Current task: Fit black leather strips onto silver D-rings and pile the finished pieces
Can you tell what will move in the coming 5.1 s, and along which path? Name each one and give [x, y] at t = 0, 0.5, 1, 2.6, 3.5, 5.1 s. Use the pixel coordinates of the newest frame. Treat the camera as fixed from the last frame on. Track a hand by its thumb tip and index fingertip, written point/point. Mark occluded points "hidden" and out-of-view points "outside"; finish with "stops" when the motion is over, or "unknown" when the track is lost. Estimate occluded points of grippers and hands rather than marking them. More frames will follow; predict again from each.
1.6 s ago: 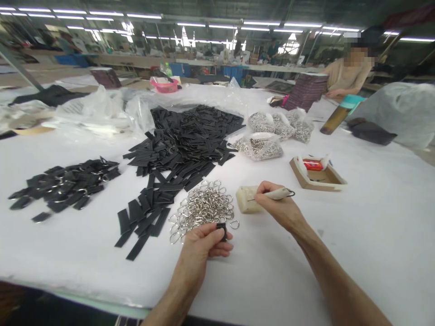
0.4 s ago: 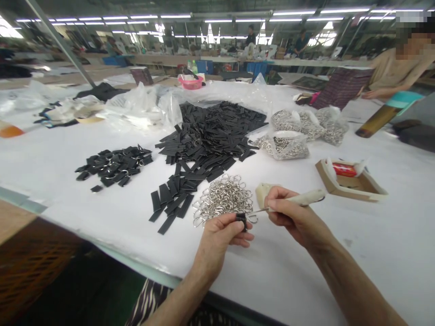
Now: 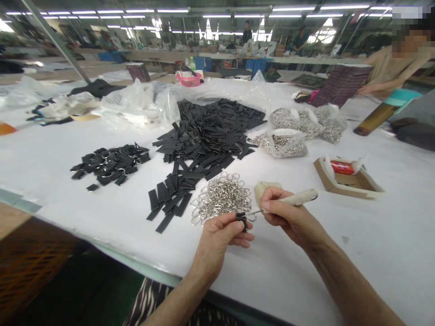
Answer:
white-handled awl: [288, 202] [283, 204] [315, 190] [277, 210] [260, 221] [242, 231]
folded black leather strip with D-ring: [241, 221] [239, 224] [234, 228] hidden hidden hidden
left hand: [244, 221]/[249, 223] [245, 224]/[248, 229] [238, 226]/[241, 233] [155, 202]/[164, 200] [190, 181]/[195, 179] [209, 229]/[213, 226]
right hand: [265, 205]/[271, 209] [258, 208]/[265, 214] [288, 185]/[295, 195] [259, 206]/[259, 200] [250, 216]/[243, 212] [233, 222]/[236, 226]

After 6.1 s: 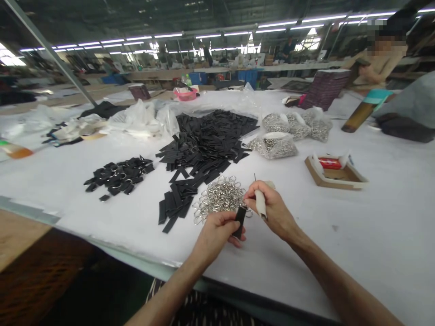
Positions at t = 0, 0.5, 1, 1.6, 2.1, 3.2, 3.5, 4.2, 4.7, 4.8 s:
white-handled awl: [260, 200] [263, 201] [257, 208] [238, 239] [242, 238] [247, 217] stops
black leather strip: [239, 222] [239, 227] [236, 222] [219, 213] [221, 217] [224, 214] [224, 214] [230, 216] stops
silver D-ring: [245, 206] [243, 210] [240, 220] [219, 212] [223, 217] [229, 216] [228, 217] [234, 218] stops
left hand: [241, 225]/[247, 227] [241, 233]/[249, 227] [233, 228]/[243, 232] [220, 218]/[217, 209] [223, 214]/[220, 216] [229, 218]/[230, 216] [227, 218]/[229, 220] [233, 221]/[234, 221] [233, 222]/[239, 220] [233, 222]/[239, 221]
right hand: [248, 200]/[250, 199] [245, 205]/[250, 202] [243, 213]/[247, 211] [233, 226]/[227, 235] [234, 225]/[234, 237] [234, 219]/[237, 214] stops

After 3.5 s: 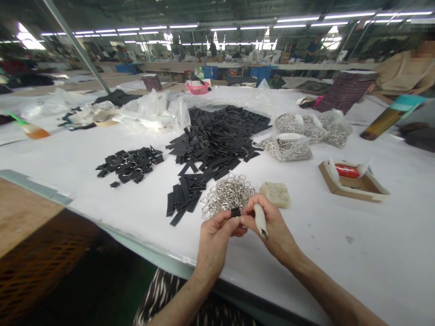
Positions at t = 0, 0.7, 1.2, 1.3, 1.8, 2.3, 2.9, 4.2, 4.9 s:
white-handled awl: [260, 217] [265, 216] [262, 219] [263, 219] [261, 221] [262, 218] [262, 219] [308, 186] [297, 187]
black leather strip: [236, 213] [242, 215] [240, 216] [239, 217] [237, 216] [238, 217] [238, 218] [245, 213] [250, 214]
silver D-ring: [241, 216] [246, 218] [244, 220] [244, 221] [242, 220] [243, 221] [243, 222] [247, 221] [253, 222]
left hand: [239, 217]/[241, 219] [245, 221]/[246, 221] [246, 222]/[251, 220] [245, 221]/[251, 221] [243, 220]/[245, 223] [245, 220]/[241, 220] [244, 221]/[243, 223] [249, 214]/[247, 217] [255, 215]/[254, 218]
right hand: [245, 218]/[251, 214] [250, 216]/[253, 213] [248, 217]/[252, 215] [247, 217]/[252, 215] [247, 217]/[250, 217] [247, 214]/[251, 215] [247, 215]/[250, 216] [287, 182]/[292, 192] [282, 186]/[285, 193]

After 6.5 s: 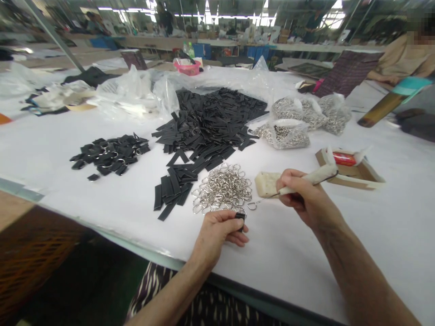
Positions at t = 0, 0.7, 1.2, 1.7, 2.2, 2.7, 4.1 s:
white-handled awl: [307, 180] [293, 187] [293, 188] [289, 190] [279, 194] [255, 210] [257, 209]
black leather strip: [240, 220] [234, 221] [224, 215] [158, 178] hidden hidden hidden
black leather strip: hidden hidden hidden hidden [155, 200] [159, 200] [235, 230]
left hand: [245, 221]/[247, 228] [239, 216]/[239, 221] [228, 212]/[229, 219] [163, 180]/[160, 177] [158, 200]/[152, 197] [162, 200]/[157, 200] [238, 233]/[243, 239]
right hand: [277, 181]/[283, 193] [269, 186]/[276, 196] [268, 185]/[272, 196] [264, 186]/[266, 195] [258, 193]/[260, 186] [248, 205]/[247, 207] [247, 206]/[247, 206]

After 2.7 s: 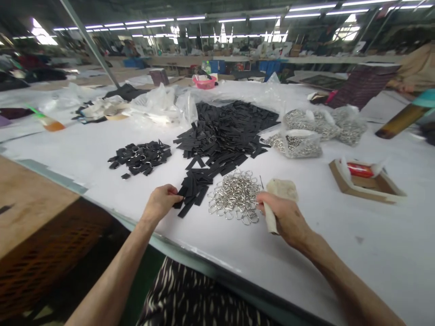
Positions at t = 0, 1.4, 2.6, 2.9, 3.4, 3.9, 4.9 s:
white-handled awl: [268, 212] [271, 210] [253, 238] [256, 241] [258, 227] [261, 219] [264, 223]
black leather strip: [180, 197] [249, 229] [236, 213] [235, 217] [236, 214] [239, 214] [242, 219]
silver D-ring: hidden [258, 214] [237, 214] [238, 219] [240, 218] [243, 216] [247, 221]
left hand: [183, 198]/[179, 198] [252, 232]/[257, 238] [240, 221]/[237, 211] [238, 215]/[236, 215] [239, 213]/[239, 216] [245, 219]/[248, 217] [246, 222]/[251, 219]
right hand: [262, 207]/[261, 209] [261, 208]/[260, 207] [246, 224]/[241, 232] [248, 225]/[243, 235] [247, 220]/[249, 217] [248, 219]/[254, 215] [251, 219]/[255, 216]

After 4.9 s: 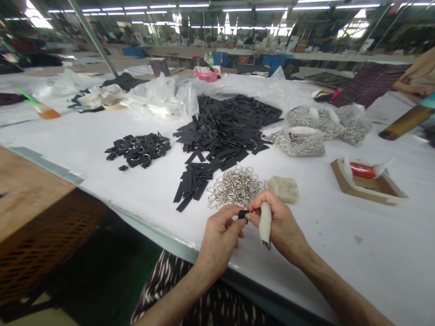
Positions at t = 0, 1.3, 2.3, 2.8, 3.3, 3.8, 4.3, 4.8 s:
white-handled awl: [265, 220] [262, 220] [294, 207] [298, 207] [324, 192] [314, 184] [308, 183] [327, 185]
black leather strip: [243, 215] [241, 215] [233, 217] [233, 216] [233, 214] [244, 208] stops
silver D-ring: [247, 217] [245, 219] [236, 224] [236, 224] [236, 222] [247, 215] stops
left hand: [246, 219]/[252, 215] [248, 220]/[249, 223] [238, 216]/[238, 221] [238, 216]/[238, 221] [240, 214]/[239, 219] [253, 210]/[245, 213] [253, 211]/[245, 209] [250, 210]/[248, 212]
right hand: [251, 215]/[255, 212] [249, 217]/[254, 213] [269, 202]/[274, 207] [271, 200]/[276, 206] [296, 184]/[288, 190] [294, 180]/[298, 190] [290, 180]/[294, 189] [295, 181]/[300, 190]

